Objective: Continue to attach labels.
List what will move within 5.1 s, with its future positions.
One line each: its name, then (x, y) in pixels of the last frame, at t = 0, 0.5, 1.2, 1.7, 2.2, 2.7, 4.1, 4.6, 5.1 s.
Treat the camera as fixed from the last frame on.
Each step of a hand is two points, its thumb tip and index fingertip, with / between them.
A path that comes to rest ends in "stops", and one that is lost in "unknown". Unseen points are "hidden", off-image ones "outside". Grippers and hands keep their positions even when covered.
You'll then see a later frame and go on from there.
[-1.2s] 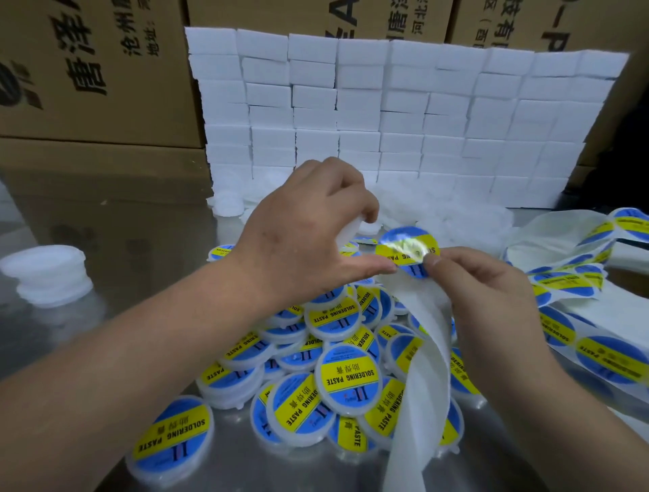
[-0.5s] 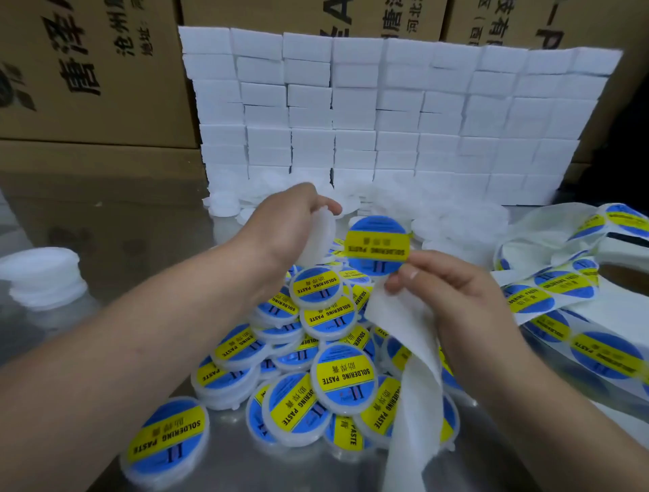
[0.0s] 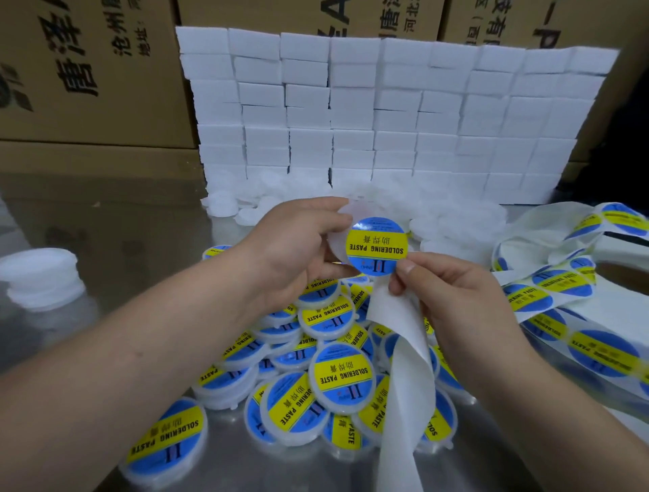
round white plastic container: (355, 231) (371, 246) (396, 239) (312, 257) (302, 276) hidden hidden hidden hidden
round blue and yellow label: (376, 246) (381, 248) (401, 243) (304, 222) (302, 273) hidden hidden hidden hidden
label backing paper strip: (402, 317) (402, 319) (404, 319) (415, 311) (411, 314) (408, 319) (414, 330) (401, 327) (399, 322)
round white plastic container: hidden hidden hidden hidden hidden hidden (371, 275) (364, 256) (362, 258)
left hand: (350, 218)/(371, 207) (370, 214)/(398, 201) (402, 229)/(438, 202) (332, 194)/(297, 243) (315, 202)/(324, 196) (389, 240)/(391, 239) (408, 271)/(418, 253) (399, 260)/(405, 251) (411, 263)/(408, 259)
right hand: (391, 261)/(392, 294) (393, 255)/(396, 295) (398, 247)/(396, 289) (417, 248)/(401, 278) (406, 254)/(397, 275) (397, 266)/(390, 246) (383, 258)/(380, 276) (379, 283)/(378, 272) (395, 262)/(384, 262)

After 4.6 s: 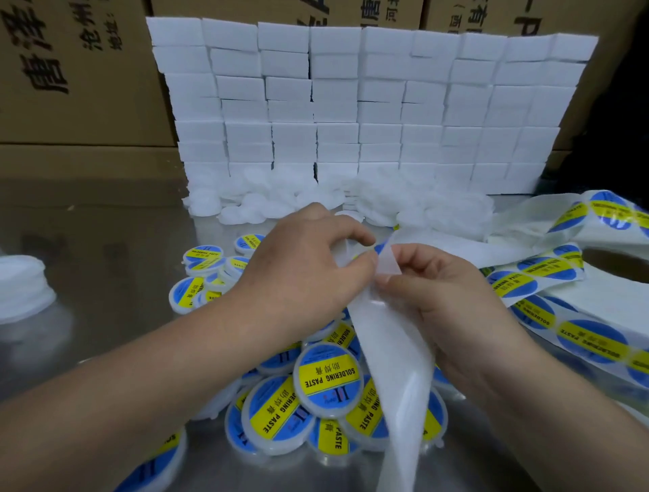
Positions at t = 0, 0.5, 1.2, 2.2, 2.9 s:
label backing paper strip: (387, 325) (385, 319) (398, 305) (396, 325) (395, 331)
round white plastic container: (347, 252) (344, 253) (304, 211) (331, 233) (350, 247)
round blue and yellow label: (379, 249) (374, 252) (375, 229) (354, 246) (353, 252)
left hand: (383, 255)/(389, 244) (396, 258)/(392, 253) (371, 207)/(313, 205) (333, 204)/(362, 196) (374, 233)/(384, 216)
right hand: (363, 279)/(361, 268) (380, 257)/(367, 258) (401, 261)/(370, 261) (368, 253)/(363, 276) (366, 253)/(355, 273)

